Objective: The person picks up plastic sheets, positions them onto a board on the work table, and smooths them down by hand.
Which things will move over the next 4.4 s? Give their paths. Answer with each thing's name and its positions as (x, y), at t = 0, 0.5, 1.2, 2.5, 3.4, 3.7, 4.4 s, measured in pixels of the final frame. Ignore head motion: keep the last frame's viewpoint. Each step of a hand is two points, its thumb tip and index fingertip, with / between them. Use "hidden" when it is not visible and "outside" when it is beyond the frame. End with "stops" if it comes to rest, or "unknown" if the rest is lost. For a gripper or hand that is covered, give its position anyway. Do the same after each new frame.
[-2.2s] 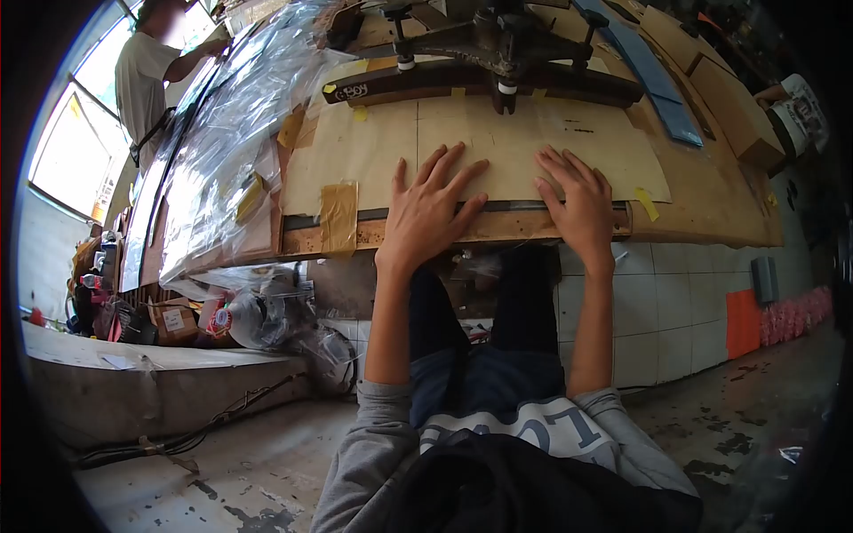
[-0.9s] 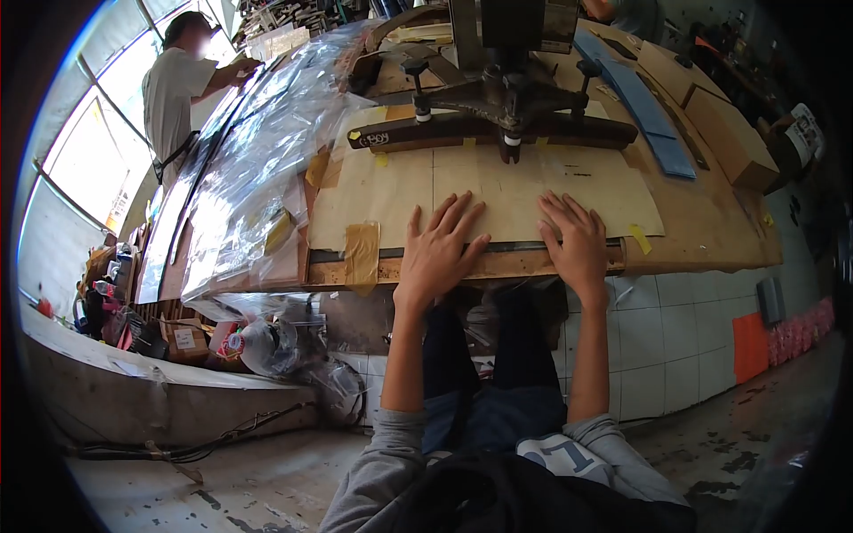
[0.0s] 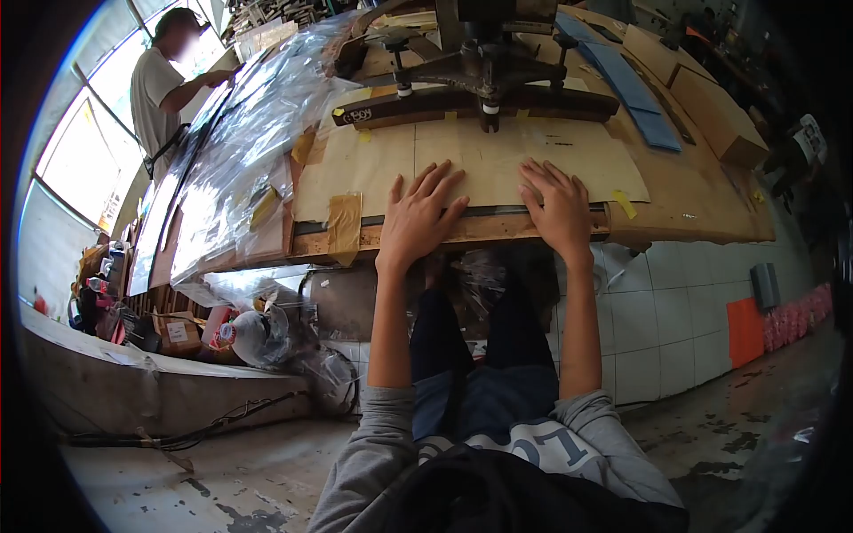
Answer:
right hand: (522, 188)/(525, 166) (523, 188)/(525, 167) (523, 188)/(526, 167) (522, 191)/(527, 170) (532, 154)/(526, 145) (532, 180)/(526, 163) (508, 138)/(505, 129)

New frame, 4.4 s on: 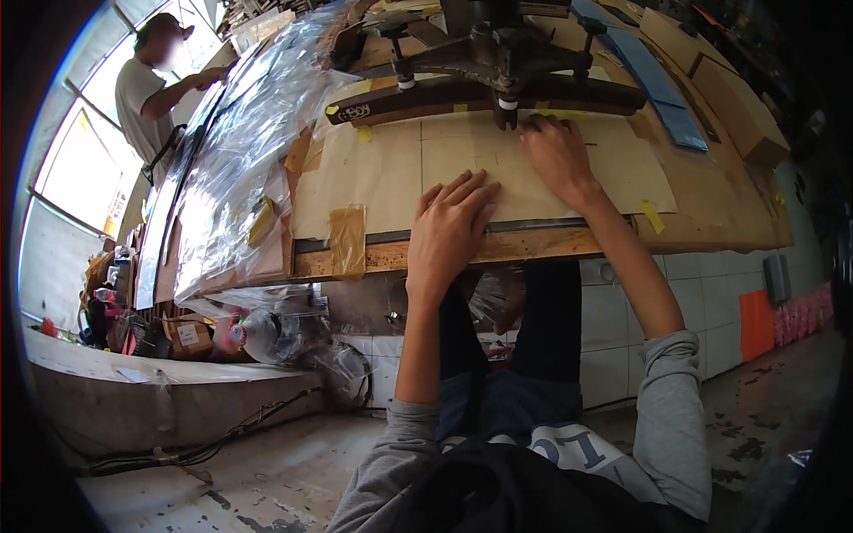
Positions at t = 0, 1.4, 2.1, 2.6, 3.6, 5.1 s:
right hand: (527, 137)/(523, 126) (529, 157)/(531, 136) (529, 156)/(532, 136) (529, 155)/(532, 136) (531, 152)/(533, 143) (546, 181)/(547, 162)

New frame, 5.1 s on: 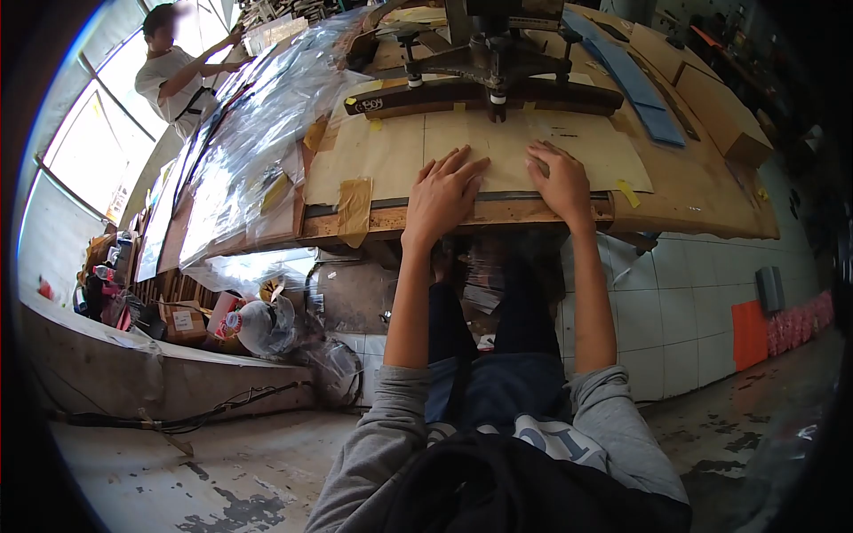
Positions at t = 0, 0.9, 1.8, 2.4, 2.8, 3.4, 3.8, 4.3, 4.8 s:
clear plastic sheet: (504, 177) (504, 177) (504, 177) (506, 180) (507, 191) (486, 233) (524, 191) (531, 221) (518, 198)

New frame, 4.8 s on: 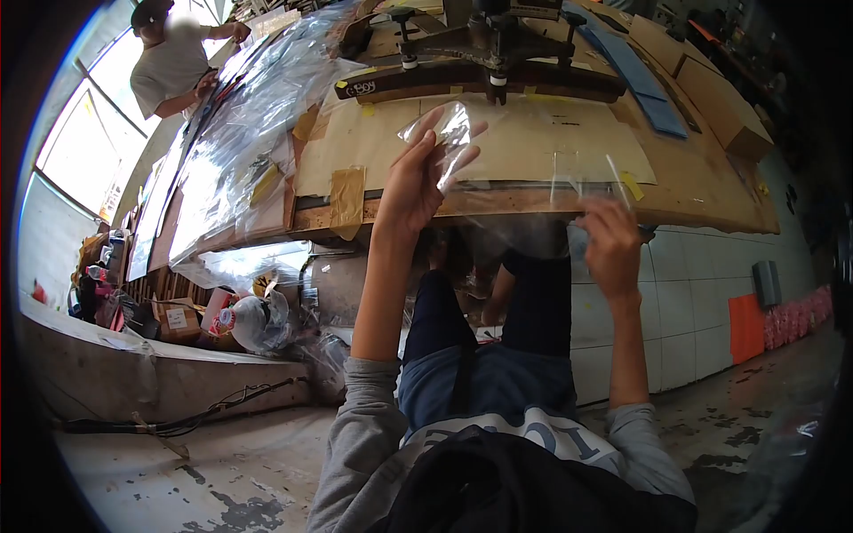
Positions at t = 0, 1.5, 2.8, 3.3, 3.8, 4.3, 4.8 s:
clear plastic sheet: (520, 187) (511, 172) stops
left hand: (424, 132)/(448, 106) (499, 160)/(493, 128) (502, 160)/(488, 137) (502, 165)/(490, 138) (497, 159)/(487, 135) unknown
right hand: (586, 230)/(577, 227) (541, 140)/(543, 142) (518, 160)/(520, 141) (517, 139)/(518, 122) (510, 145)/(520, 138) (512, 147)/(519, 131) (514, 146)/(519, 130)

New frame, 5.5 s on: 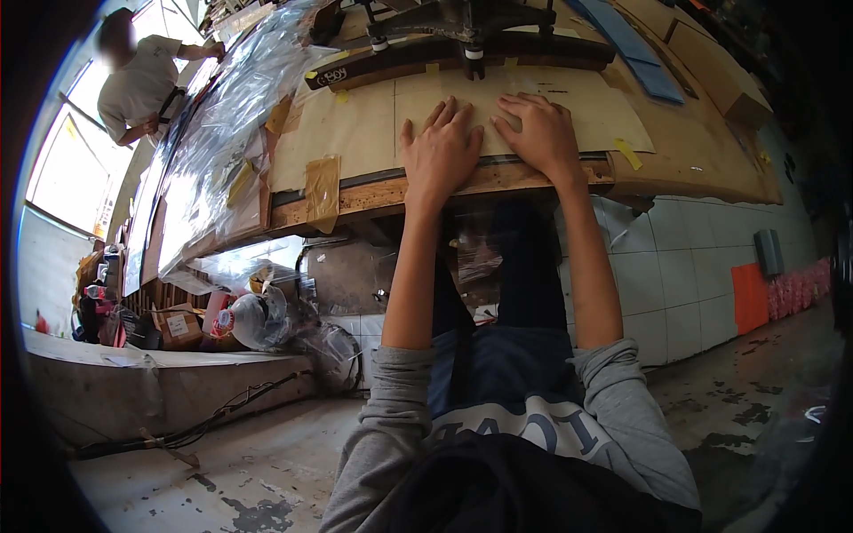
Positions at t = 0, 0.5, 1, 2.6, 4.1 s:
clear plastic sheet: (490, 147) (490, 147) (490, 147) (490, 147) (507, 144)
left hand: (476, 129)/(466, 107) (477, 130)/(464, 107) (479, 133)/(465, 107) (480, 131)/(466, 107) (494, 170)/(485, 163)
right hand: (498, 119)/(503, 101) (496, 118)/(502, 100) (497, 118)/(502, 101) (497, 118)/(502, 101) (516, 100)/(520, 83)

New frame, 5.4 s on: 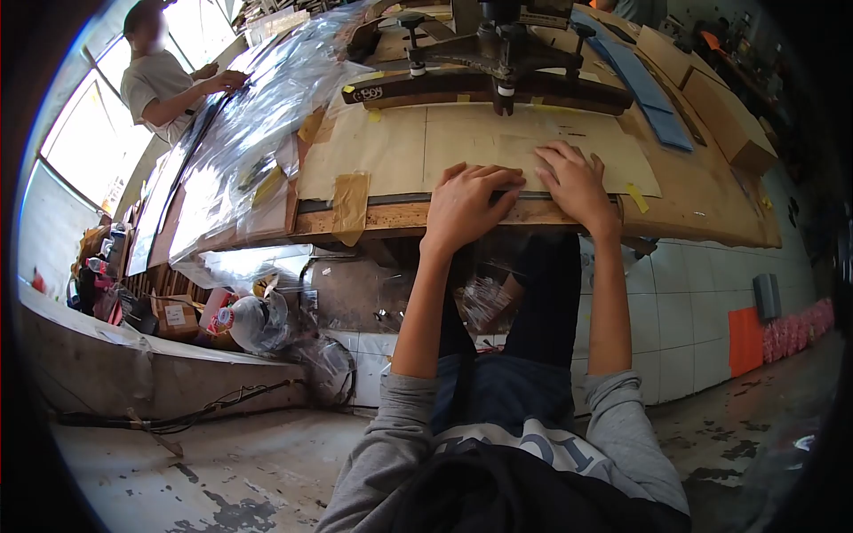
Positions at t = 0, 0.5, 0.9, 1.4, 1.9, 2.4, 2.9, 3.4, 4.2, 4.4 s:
clear plastic sheet: (528, 184) (516, 174) (513, 174) stops
left hand: (515, 191)/(516, 180) (499, 158)/(498, 139) (498, 154)/(497, 139) (496, 150)/(489, 135) (492, 152)/(485, 138) (491, 160)/(485, 146) (487, 158)/(483, 144) stops
right hand: (541, 170)/(540, 153) (511, 132)/(510, 119) (510, 123)/(511, 120) (508, 126)/(513, 125) (523, 151)/(528, 144) (526, 159)/(532, 145) (525, 159)/(532, 143) unknown

